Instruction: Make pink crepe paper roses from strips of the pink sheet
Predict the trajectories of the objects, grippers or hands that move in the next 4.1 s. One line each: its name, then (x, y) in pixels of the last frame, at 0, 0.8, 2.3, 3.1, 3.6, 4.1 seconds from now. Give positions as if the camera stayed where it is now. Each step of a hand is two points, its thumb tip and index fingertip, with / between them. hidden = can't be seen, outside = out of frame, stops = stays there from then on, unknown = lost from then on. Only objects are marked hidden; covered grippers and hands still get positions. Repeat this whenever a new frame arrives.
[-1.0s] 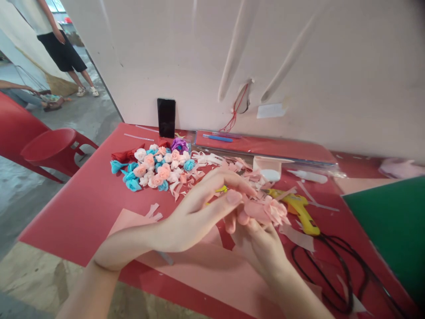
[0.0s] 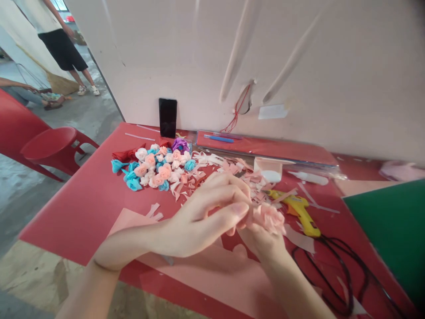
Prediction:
pink crepe paper rose: (268, 219) (258, 204) (254, 232) (253, 230) (275, 206) (256, 191)
left hand: (249, 204)/(238, 231) (248, 203)/(248, 218) (260, 243)/(267, 231) (259, 241)/(267, 230) (247, 202)/(258, 201) (245, 198)/(249, 206)

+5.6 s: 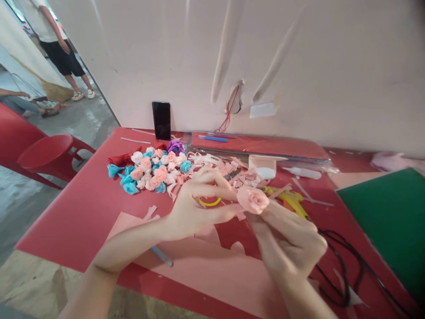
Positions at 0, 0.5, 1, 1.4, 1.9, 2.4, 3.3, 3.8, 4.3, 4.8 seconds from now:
pink crepe paper rose: (253, 200) (252, 212) (250, 230) (248, 220) (260, 206) (245, 195) (244, 193) (244, 192) (243, 192) (240, 192)
left hand: (246, 203)/(246, 212) (247, 223)/(255, 225) (243, 219)/(242, 226) (239, 209)/(236, 219) (220, 206)/(229, 199) (186, 230)/(189, 232) (187, 228)/(190, 232) (189, 230)/(191, 231) (189, 229)/(190, 232) (184, 222)/(187, 226)
right hand: (247, 207)/(236, 205) (251, 223)/(238, 236) (247, 222)/(232, 227) (242, 215)/(235, 226) (254, 205)/(253, 226) (244, 201)/(248, 220) (250, 196)/(255, 222) (252, 196)/(253, 216) (252, 196)/(251, 213) (248, 194)/(244, 209)

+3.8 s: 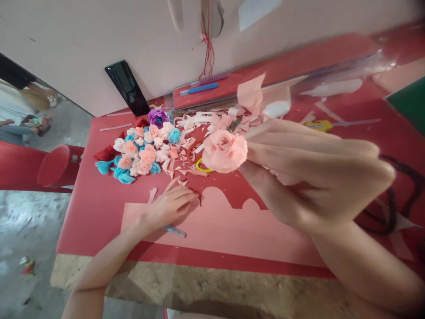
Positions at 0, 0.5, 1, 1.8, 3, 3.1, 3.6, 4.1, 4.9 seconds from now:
pink crepe paper rose: (224, 151) (223, 151) (220, 152) (234, 206) (242, 192) (239, 190) (225, 172) (215, 161) (218, 160)
pink crepe paper petal: hidden (195, 200) (196, 202) (192, 172) (253, 167) (249, 165) (230, 153) (227, 143) (235, 142)
left hand: (194, 203)/(197, 203) (193, 202)/(196, 204) (187, 196)/(191, 199) (179, 165)/(196, 166) (217, 179)/(254, 189) (216, 178)/(249, 187) (212, 167)/(229, 177) (214, 161)/(225, 164) (220, 159)/(230, 171)
right hand: (239, 152)/(241, 183) (239, 152)/(239, 178) (233, 151)/(229, 175) (231, 175)/(206, 189) (237, 170)/(220, 190) (236, 169)/(219, 191) (219, 166)/(206, 180) (218, 161)/(217, 135) (223, 160)/(218, 160)

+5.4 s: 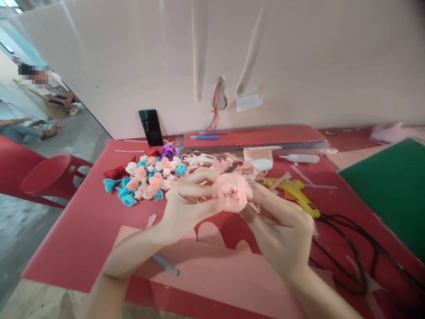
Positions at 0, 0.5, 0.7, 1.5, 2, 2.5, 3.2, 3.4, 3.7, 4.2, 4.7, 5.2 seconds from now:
pink crepe paper rose: (232, 192) (246, 179) (240, 182) (233, 191) (225, 194) (216, 218) (239, 226) (257, 219) (242, 205) (243, 217) (240, 246) (228, 258)
pink crepe paper petal: (244, 185) (232, 193) (230, 196) (237, 215) (235, 218) (233, 222) (250, 213) hidden hidden hidden hidden hidden
left hand: (234, 201)/(241, 207) (218, 183)/(236, 181) (230, 191)/(230, 188) (238, 203)/(215, 197) (227, 195)/(196, 193) (235, 215)/(224, 199) (224, 210)/(242, 210) (228, 205)/(236, 217) (225, 203)/(220, 221) (222, 202)/(214, 225) (224, 222)/(212, 240) (228, 223)/(214, 242)
right hand: (235, 197)/(226, 203) (240, 197)/(240, 201) (237, 200)/(236, 202) (225, 210)/(225, 209) (224, 211)/(228, 223) (239, 223)/(233, 239) (248, 207)/(239, 220) (246, 204)/(236, 216) (236, 207)/(234, 226) (234, 213)/(227, 227) (237, 228)/(225, 230) (239, 227)/(232, 245)

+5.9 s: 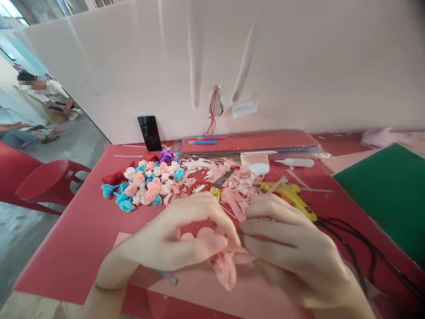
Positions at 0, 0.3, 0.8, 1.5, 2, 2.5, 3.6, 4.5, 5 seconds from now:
pink crepe paper rose: (224, 268) (219, 269) (215, 268) (228, 218) (218, 212) (218, 214) (231, 223) (227, 220) (212, 236)
pink crepe paper petal: hidden hidden hidden (245, 211) (236, 212) (236, 214) (254, 232) hidden hidden
left hand: (229, 237)/(232, 255) (229, 243)/(225, 266) (228, 235)/(222, 256) (221, 238)/(230, 187) (227, 225)/(238, 183) (226, 225)/(242, 187) (242, 240)/(234, 187) (235, 235)/(220, 181) (223, 238)/(239, 197)
right hand: (252, 238)/(241, 258) (244, 242)/(242, 265) (240, 241)/(235, 267) (253, 217)/(251, 238) (234, 221)/(246, 242) (235, 224)/(244, 246) (251, 232)/(253, 251) (231, 223)/(240, 253) (244, 234)/(234, 253)

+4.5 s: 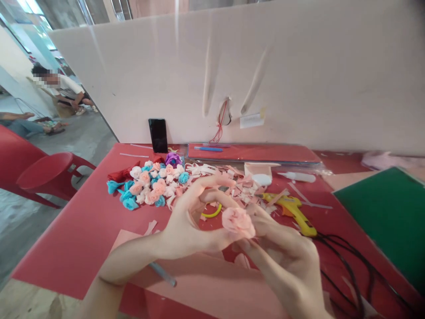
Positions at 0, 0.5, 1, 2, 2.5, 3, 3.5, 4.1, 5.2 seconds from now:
pink crepe paper rose: (238, 222) (222, 236) (217, 242) (217, 243) (221, 226) (232, 217) (235, 209) (247, 251) (244, 258)
left hand: (245, 237)/(234, 185) (231, 239)/(253, 201) (238, 249)/(259, 225) (233, 257)/(255, 255) (231, 238)/(246, 213) (239, 233)/(244, 192) (246, 225)/(234, 180) (241, 223)/(254, 240) (247, 240)/(243, 250)
right hand: (240, 225)/(249, 254) (252, 237)/(242, 254) (248, 244)/(230, 257) (233, 242)/(245, 275) (249, 234)/(236, 253) (255, 226)/(253, 255) (245, 217)/(238, 234) (269, 238)/(249, 257) (253, 242)/(240, 259)

